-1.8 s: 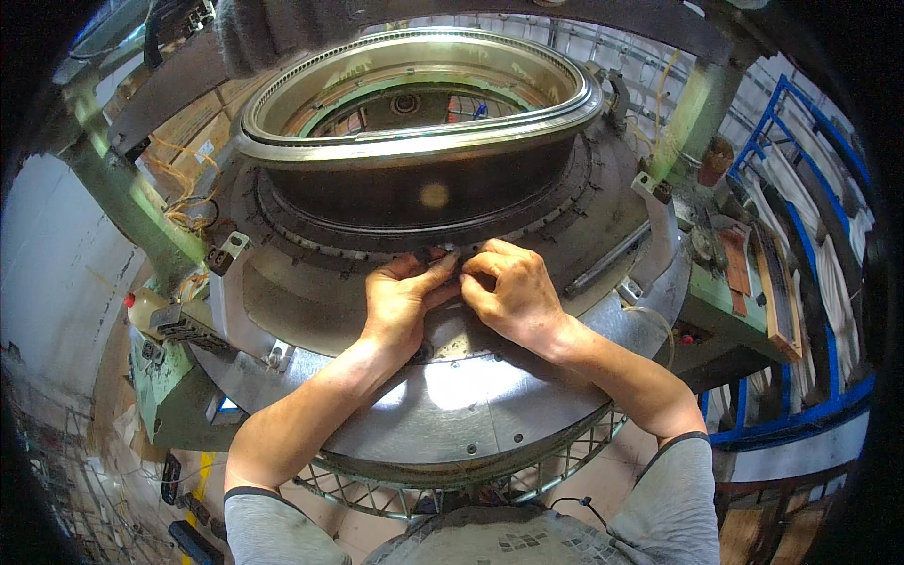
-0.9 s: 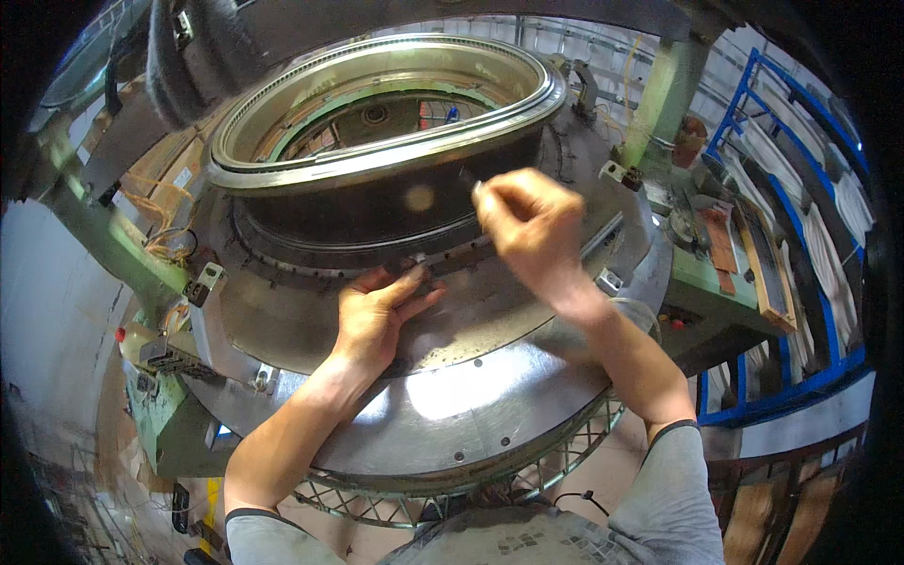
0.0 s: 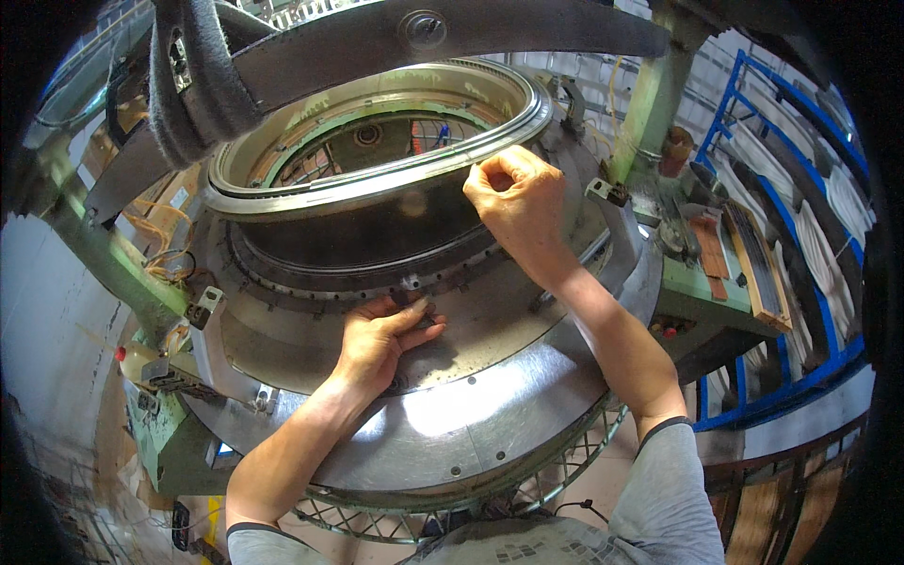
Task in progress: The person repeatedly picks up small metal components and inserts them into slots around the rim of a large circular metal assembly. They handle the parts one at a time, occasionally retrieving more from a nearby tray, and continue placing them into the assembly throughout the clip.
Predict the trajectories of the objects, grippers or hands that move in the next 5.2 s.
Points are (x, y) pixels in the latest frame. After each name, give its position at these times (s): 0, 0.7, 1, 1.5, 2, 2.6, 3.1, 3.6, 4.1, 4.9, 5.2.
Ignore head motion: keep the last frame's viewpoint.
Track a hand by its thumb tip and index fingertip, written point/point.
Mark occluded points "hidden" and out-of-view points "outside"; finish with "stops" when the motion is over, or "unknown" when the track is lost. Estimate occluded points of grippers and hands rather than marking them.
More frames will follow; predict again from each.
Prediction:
bunch of thin metal plates: (420, 316) (422, 320) (422, 316) (424, 318) (430, 337) (412, 326) (430, 322) (430, 324) (417, 312) (382, 371) (261, 298)
left hand: (419, 301)/(425, 297) (421, 305)/(426, 301) (424, 306)/(427, 302) (433, 318)/(429, 302) (436, 343)/(423, 288) (419, 330)/(420, 311) (434, 334)/(420, 309) (436, 331)/(414, 313) (419, 320)/(401, 314) (399, 398)/(384, 381) (265, 323)/(260, 301)
right hand: (476, 173)/(486, 180) (473, 173)/(483, 180) (461, 169)/(468, 158) (456, 219)/(451, 200) (433, 328)/(427, 313) (672, 339)/(681, 339) (672, 326)/(662, 329) (654, 328)/(656, 323) (649, 331)/(651, 327) (391, 375)/(371, 354) (272, 310)/(268, 290)

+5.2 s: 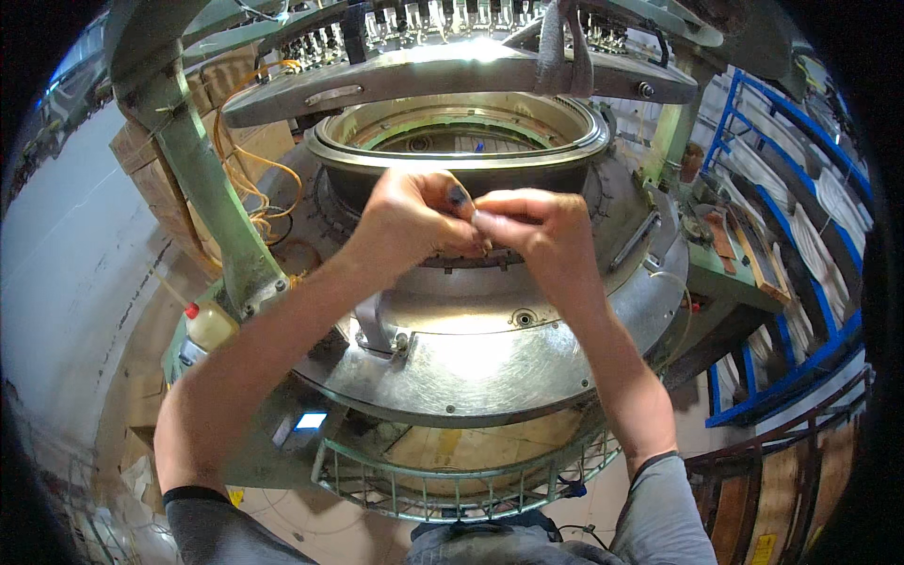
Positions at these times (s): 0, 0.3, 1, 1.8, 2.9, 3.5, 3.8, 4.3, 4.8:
bunch of thin metal plates: (473, 216) (450, 165) (460, 149) (466, 162) (467, 161) (468, 161) (470, 161) stops
left hand: (474, 236)/(470, 219) (449, 171)/(447, 160) (454, 153)/(454, 148) (448, 153)/(459, 150) (451, 154)/(457, 149) (454, 153)/(460, 145) (459, 152)/(462, 146) (459, 153)/(463, 147) (463, 154)/(471, 147)
right hand: (486, 224)/(478, 212) (452, 154)/(448, 147) (460, 141)/(456, 137) (465, 155)/(463, 151) (466, 153)/(465, 151) (466, 153)/(468, 152) (468, 154)/(469, 150) stops

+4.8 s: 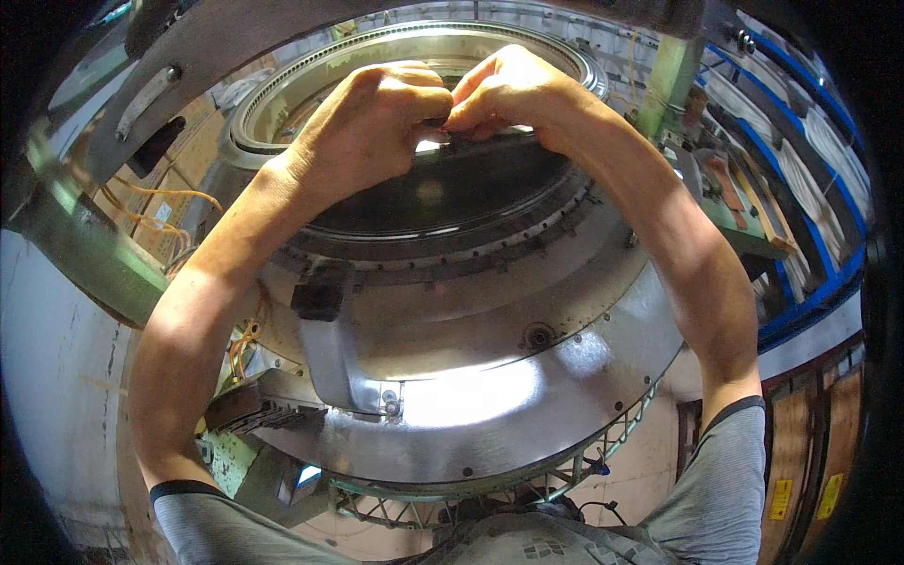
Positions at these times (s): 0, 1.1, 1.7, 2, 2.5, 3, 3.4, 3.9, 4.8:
bunch of thin metal plates: (446, 133) (462, 131) (464, 130) (467, 129) (482, 129) (484, 127) (487, 126) (494, 125) (443, 132)
left hand: (426, 126)/(438, 115) (446, 125)/(448, 112) (451, 126)/(460, 113) (453, 124)/(462, 112) (464, 123)/(483, 112) (466, 120)/(487, 109) (474, 121)/(490, 110) (480, 122)/(495, 112) (432, 130)/(433, 103)
right hand: (444, 123)/(443, 118) (457, 119)/(453, 116) (462, 124)/(455, 117) (466, 119)/(459, 112) (479, 116)/(473, 111) (485, 119)/(472, 109) (486, 116)/(475, 108) (490, 110)/(483, 101) (444, 156)/(444, 137)

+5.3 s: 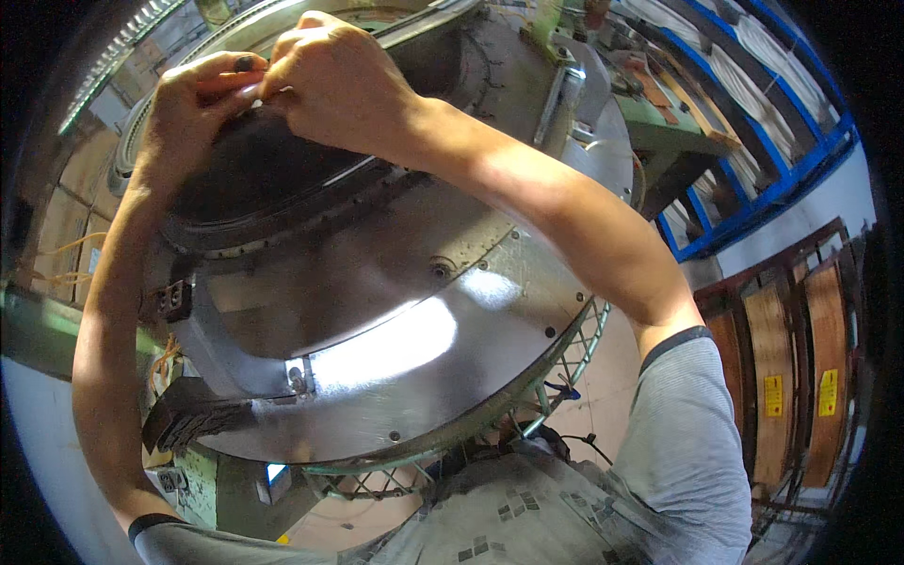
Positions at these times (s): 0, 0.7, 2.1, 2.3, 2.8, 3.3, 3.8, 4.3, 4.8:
bunch of thin metal plates: (260, 96) (296, 71) (511, 271) (502, 270) (496, 277) (482, 300) (433, 311) (410, 288) (413, 301)
left hand: (249, 93)/(258, 68) (273, 70)/(277, 51) (243, 95)/(246, 66) (221, 108)/(221, 64) (253, 213)/(228, 124) (437, 388)/(429, 326) (452, 348)/(427, 289) (385, 315)/(382, 258) (380, 313)/(397, 269)
right hand: (275, 103)/(268, 97) (310, 72)/(327, 68) (501, 290)/(499, 248) (494, 289)/(495, 251) (490, 294)/(490, 265) (484, 309)/(481, 302) (445, 321)/(437, 317) (429, 295)/(417, 276) (427, 304)/(429, 292)

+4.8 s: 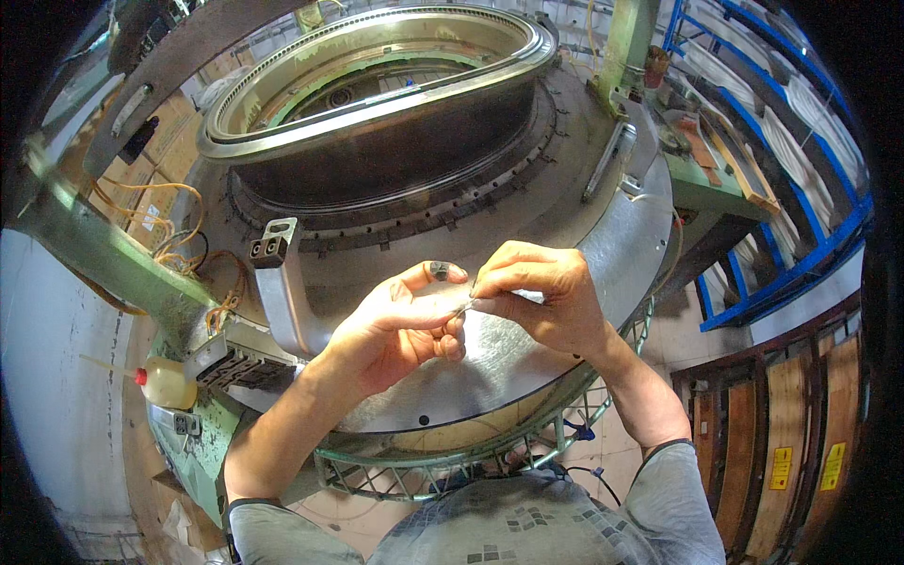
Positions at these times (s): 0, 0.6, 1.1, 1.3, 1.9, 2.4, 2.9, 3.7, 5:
bunch of thin metal plates: (469, 299) (450, 267) (448, 269) (448, 270) (449, 245) (440, 107) (436, 112) hidden hidden
left hand: (443, 301)/(460, 272) (426, 261)/(411, 231) (427, 258)/(410, 233) (426, 257)/(410, 235) (419, 244)/(395, 218) (435, 266)/(421, 242) (437, 268)/(426, 249) (438, 282)/(429, 261) (414, 278)/(410, 264)
right hand: (479, 305)/(483, 294) (464, 277)/(457, 267) (467, 276)/(458, 268) (467, 275)/(458, 267) (452, 251)/(453, 251) (441, 116)/(451, 125) (436, 120)/(448, 128) (464, 136)/(464, 108) (748, 233)/(745, 231)

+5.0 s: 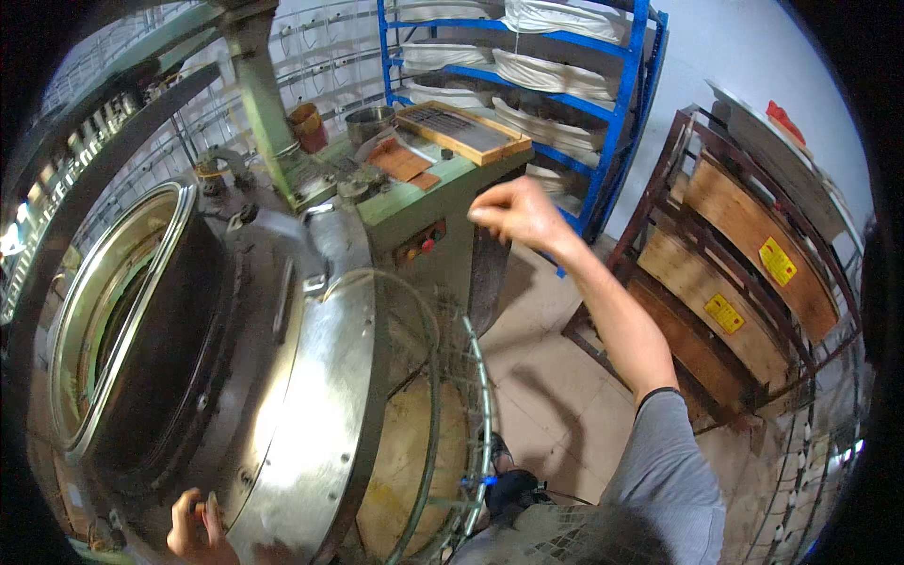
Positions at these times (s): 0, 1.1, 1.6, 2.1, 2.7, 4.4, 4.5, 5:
left hand: (203, 499)/(195, 490) (271, 434)/(255, 431) (255, 433)/(245, 431) (278, 367)/(277, 385) (438, 252)/(432, 241) (477, 129)/(475, 126) (476, 130)/(473, 127) (487, 138)/(482, 138)
right hand: (474, 214)/(473, 213) (520, 145)/(515, 147) unknown

